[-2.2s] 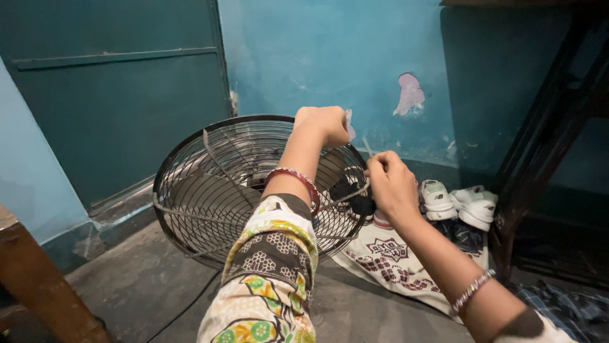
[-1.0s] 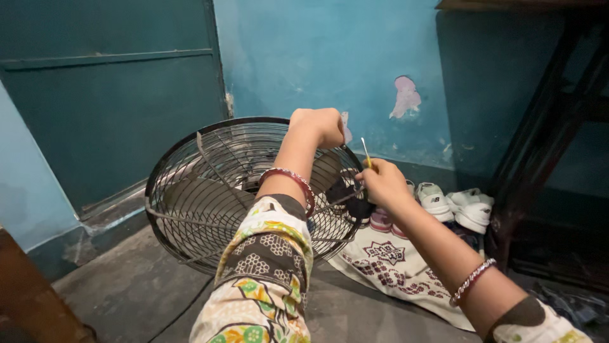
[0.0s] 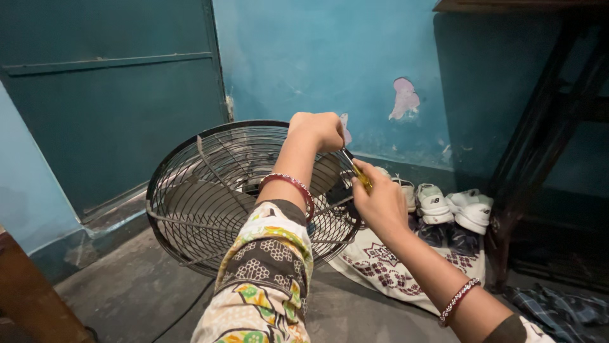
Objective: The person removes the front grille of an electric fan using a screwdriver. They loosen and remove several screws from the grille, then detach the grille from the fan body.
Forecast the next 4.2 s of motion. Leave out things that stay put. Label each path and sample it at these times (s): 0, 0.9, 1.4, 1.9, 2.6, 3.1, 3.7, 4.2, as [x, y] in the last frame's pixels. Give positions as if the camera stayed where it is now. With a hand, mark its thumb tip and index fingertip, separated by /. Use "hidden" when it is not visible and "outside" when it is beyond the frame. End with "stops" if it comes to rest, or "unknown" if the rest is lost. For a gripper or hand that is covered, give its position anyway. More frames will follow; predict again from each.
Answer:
small yellow-handled screwdriver: [359, 173] [360, 173] [360, 169] [359, 163] [365, 163] [361, 164] [362, 162] [357, 158]
left hand: [334, 142]/[335, 142] [334, 141]/[337, 141] [337, 142]/[337, 141] [340, 137]/[336, 139] [336, 142]/[337, 143] [336, 142]/[340, 142] [337, 143]/[340, 142] [343, 133]/[337, 140]
right hand: [357, 181]/[357, 161] [356, 179]/[358, 159] [359, 178]/[362, 163] [362, 167]/[362, 163] [362, 168]/[361, 155] [363, 167]/[363, 163] [361, 166]/[364, 158] [367, 171]/[358, 157]

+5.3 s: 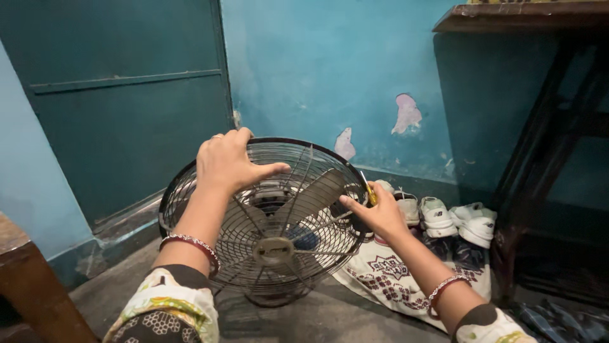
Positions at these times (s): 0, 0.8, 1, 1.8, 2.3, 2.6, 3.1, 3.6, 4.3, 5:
black electric table fan: [268, 219] [254, 235] [255, 237] [245, 232] [239, 226] stops
small yellow-handled screwdriver: [369, 191] [354, 181] [359, 183] [363, 182] [354, 183] [353, 182] [356, 175] [351, 171] [357, 171] [363, 183]
left hand: [288, 170]/[244, 148] [276, 183]/[218, 165] [283, 184]/[225, 166] [323, 156]/[329, 148] [331, 159]/[339, 157] [331, 158]/[333, 154] stops
right hand: [344, 201]/[364, 187] [327, 188]/[343, 173] [332, 192]/[348, 176] [372, 184]/[366, 177] [360, 187]/[356, 180] [359, 182]/[354, 180] [360, 173]/[353, 177] [359, 186]/[357, 174] [360, 176]/[362, 170] [362, 172]/[358, 180]

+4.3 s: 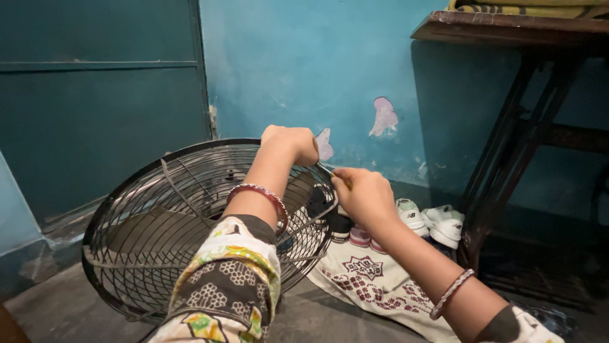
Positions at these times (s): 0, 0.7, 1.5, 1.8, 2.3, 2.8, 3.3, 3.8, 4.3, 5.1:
small yellow-handled screwdriver: [332, 173] [337, 185] [333, 178] stops
right hand: [335, 178]/[337, 172] [337, 174]/[332, 182] [335, 177]/[333, 190] [337, 179]/[338, 176] [340, 175]/[342, 177] [343, 181]/[344, 180] [334, 184]/[334, 183] [336, 180]/[335, 178] [335, 178]/[335, 170] [337, 172]/[333, 180]

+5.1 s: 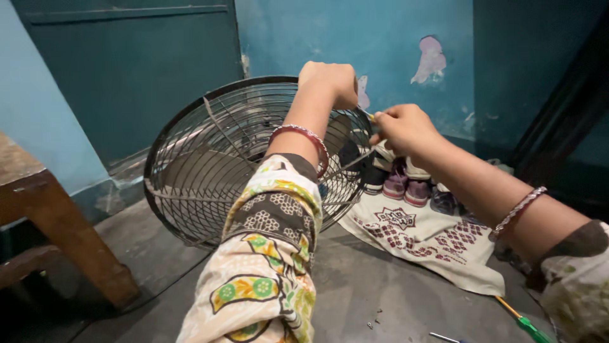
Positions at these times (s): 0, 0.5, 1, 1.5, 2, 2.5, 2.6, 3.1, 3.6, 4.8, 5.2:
black electric table fan: [249, 167] [246, 167] [250, 169] [248, 169] [255, 160] [255, 160] [257, 159] [251, 164] [276, 165] [282, 163] [290, 162]
small yellow-handled screwdriver: [371, 117] [364, 116] [363, 119] [369, 123] [366, 120] [374, 104] [374, 102] [367, 96] [378, 106] [331, 119] [325, 111]
left hand: [348, 99]/[346, 95] [346, 101]/[342, 97] [340, 104]/[337, 98] [338, 106]/[337, 103] [345, 105]/[339, 103] [345, 115]/[327, 72] [338, 122]/[315, 67] [341, 97]/[311, 79] [295, 50]/[299, 77] [301, 104]/[229, 85] [287, 111]/[248, 73]
right hand: [377, 116]/[372, 125] [377, 132]/[370, 111] [367, 119]/[367, 125] [365, 126]/[370, 118] [369, 124]/[373, 121] [360, 107]/[369, 114] [359, 103]/[368, 110] [356, 99]/[358, 115] [355, 115]/[354, 120] [316, 130]/[310, 124] [302, 123]/[298, 115]

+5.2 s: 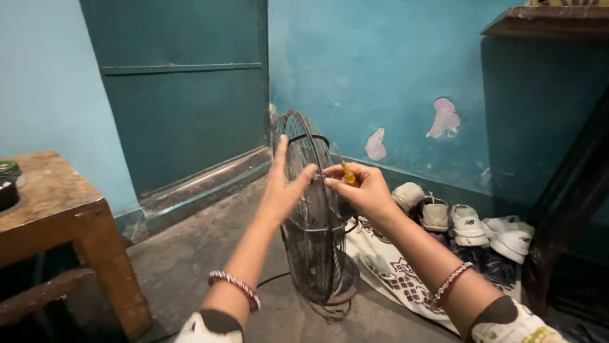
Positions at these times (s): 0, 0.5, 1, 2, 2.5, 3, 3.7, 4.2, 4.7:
small yellow-handled screwdriver: [347, 171] [347, 163] [346, 165] [345, 162] [347, 163] [342, 162] [341, 160] [343, 161] [344, 166]
left hand: [314, 170]/[283, 137] [318, 178]/[317, 166] [321, 172]/[317, 166] [319, 173]/[318, 164] [319, 172]/[318, 167] [316, 174]/[311, 159] [317, 172]/[316, 166] stops
right hand: [326, 181]/[323, 174] [332, 173]/[330, 169] stops

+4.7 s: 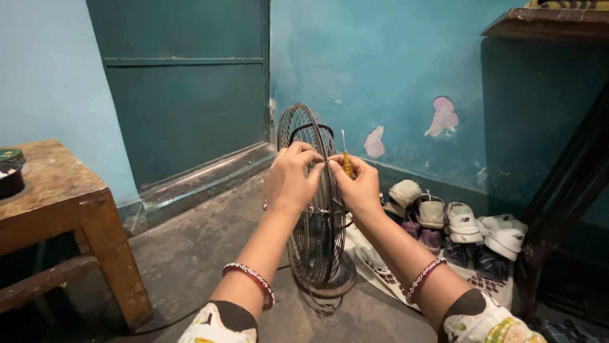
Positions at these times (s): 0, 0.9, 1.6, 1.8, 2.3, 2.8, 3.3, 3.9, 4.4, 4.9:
small yellow-handled screwdriver: [346, 159] [346, 165] [357, 177] [369, 190] [407, 269] outside outside outside [388, 312] [355, 242]
small metal screw: [326, 161] [327, 164] [337, 185] [350, 198] [391, 273] outside outside outside hidden hidden
left hand: [322, 165]/[319, 162] [324, 165]/[316, 161] [332, 185]/[326, 186] [351, 203]/[346, 205] [391, 274]/[385, 277] outside outside outside [342, 284]/[342, 278] [316, 181]/[313, 174]
right hand: [332, 164]/[331, 161] [334, 168]/[334, 165] [343, 184]/[341, 184] [355, 196]/[353, 196] [393, 275]/[390, 274] outside outside outside [380, 319]/[379, 325] [348, 251]/[343, 252]

